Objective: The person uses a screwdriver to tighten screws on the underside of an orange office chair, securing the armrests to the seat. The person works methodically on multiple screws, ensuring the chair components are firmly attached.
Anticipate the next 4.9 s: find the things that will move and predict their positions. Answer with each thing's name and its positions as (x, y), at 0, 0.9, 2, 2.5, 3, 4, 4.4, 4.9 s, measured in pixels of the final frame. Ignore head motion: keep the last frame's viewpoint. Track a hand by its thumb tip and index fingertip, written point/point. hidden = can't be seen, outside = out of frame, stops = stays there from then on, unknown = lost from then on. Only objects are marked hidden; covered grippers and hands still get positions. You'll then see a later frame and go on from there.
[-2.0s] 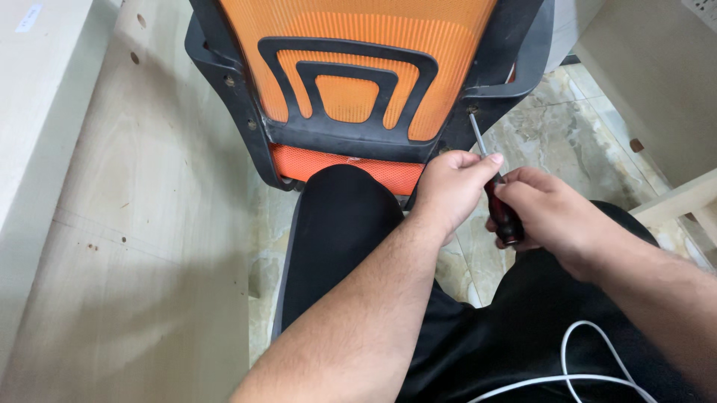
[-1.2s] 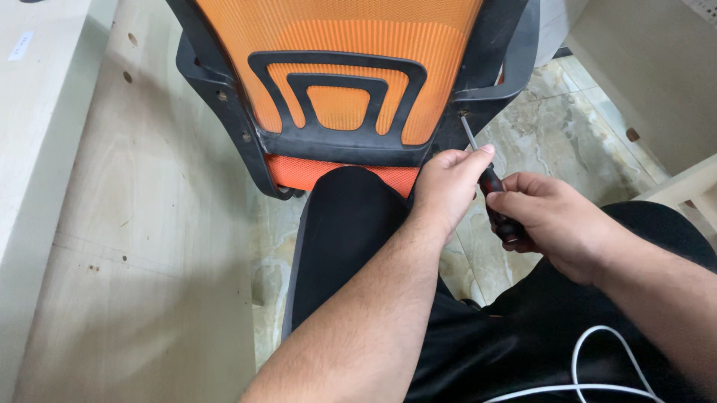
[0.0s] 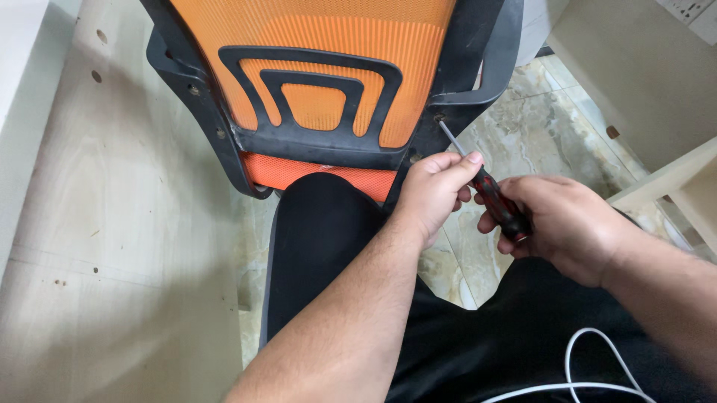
left hand: (479, 154)/(480, 175) (476, 160)/(476, 170) (478, 163)/(472, 162) (478, 168)/(477, 169) (476, 165)/(473, 177) (480, 157)/(475, 164) stops
right hand: (505, 185)/(481, 204) (487, 186)/(485, 210) (489, 197)/(473, 216) (489, 192)/(482, 213) (488, 196)/(486, 216) (479, 195)/(476, 210) (476, 199)/(476, 214) (491, 190)/(465, 206)

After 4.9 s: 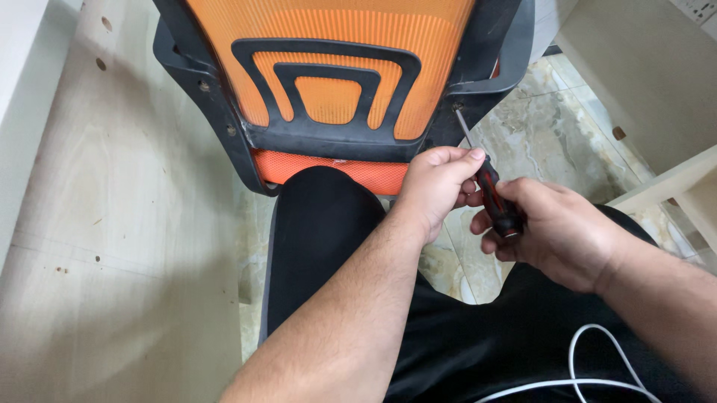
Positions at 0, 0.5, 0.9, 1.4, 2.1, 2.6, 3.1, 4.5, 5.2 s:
right hand: (502, 189)/(474, 204) (511, 186)/(489, 206) (501, 189)/(484, 206) (493, 190)/(484, 213) (512, 186)/(497, 206) (496, 195)/(486, 205) (494, 191)/(496, 210) (487, 191)/(488, 206) (499, 191)/(477, 209)

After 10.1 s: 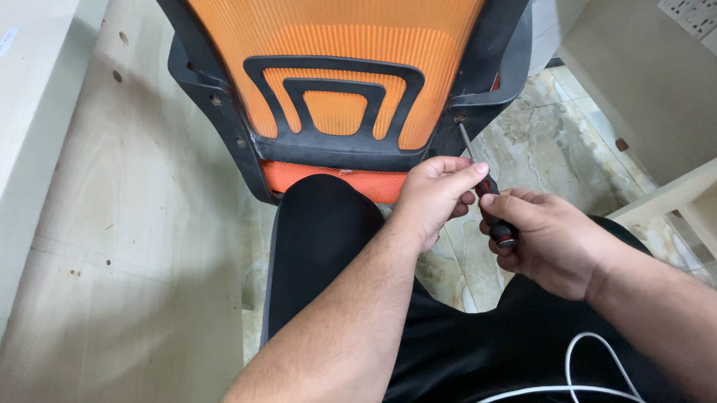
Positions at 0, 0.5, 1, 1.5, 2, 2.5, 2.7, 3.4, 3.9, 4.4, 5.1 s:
right hand: (492, 199)/(484, 211) (487, 194)/(484, 214) (489, 196)/(475, 214) (496, 200)/(470, 216) (496, 202)/(476, 216) (494, 198)/(470, 213) (489, 200)/(486, 212) (499, 196)/(476, 214) (499, 197)/(490, 214) (499, 196)/(489, 215) (503, 196)/(476, 210)

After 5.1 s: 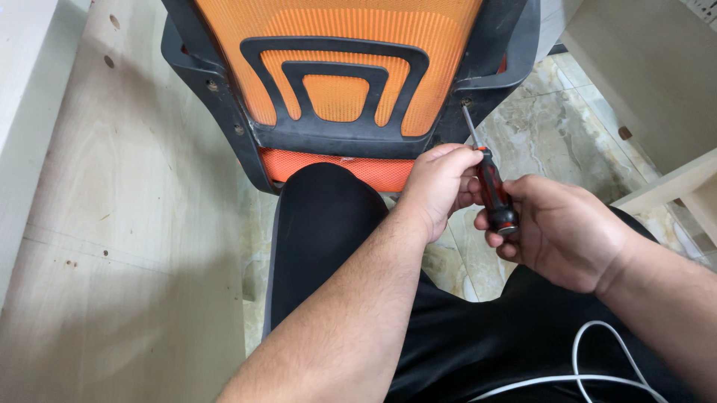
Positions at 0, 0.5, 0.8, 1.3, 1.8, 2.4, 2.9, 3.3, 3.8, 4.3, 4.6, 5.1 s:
left hand: (479, 149)/(486, 159) (478, 151)/(487, 158) (491, 155)/(485, 155) (493, 153)/(491, 157) (476, 153)/(496, 149) (484, 149)/(485, 155) (485, 147)/(483, 157) (489, 146)/(483, 160) (482, 147)/(483, 158) (478, 143)/(482, 155) (489, 149)/(485, 159) (484, 145)/(480, 158)
right hand: (507, 185)/(479, 200) (505, 187)/(477, 199) (499, 191)/(493, 202) (485, 182)/(485, 201) (496, 184)/(488, 201) (505, 191)/(477, 205) (500, 188)/(473, 204) (494, 182)/(482, 204) (498, 183)/(479, 205) (507, 192)/(475, 208) (495, 183)/(483, 201) (496, 181)/(479, 202)

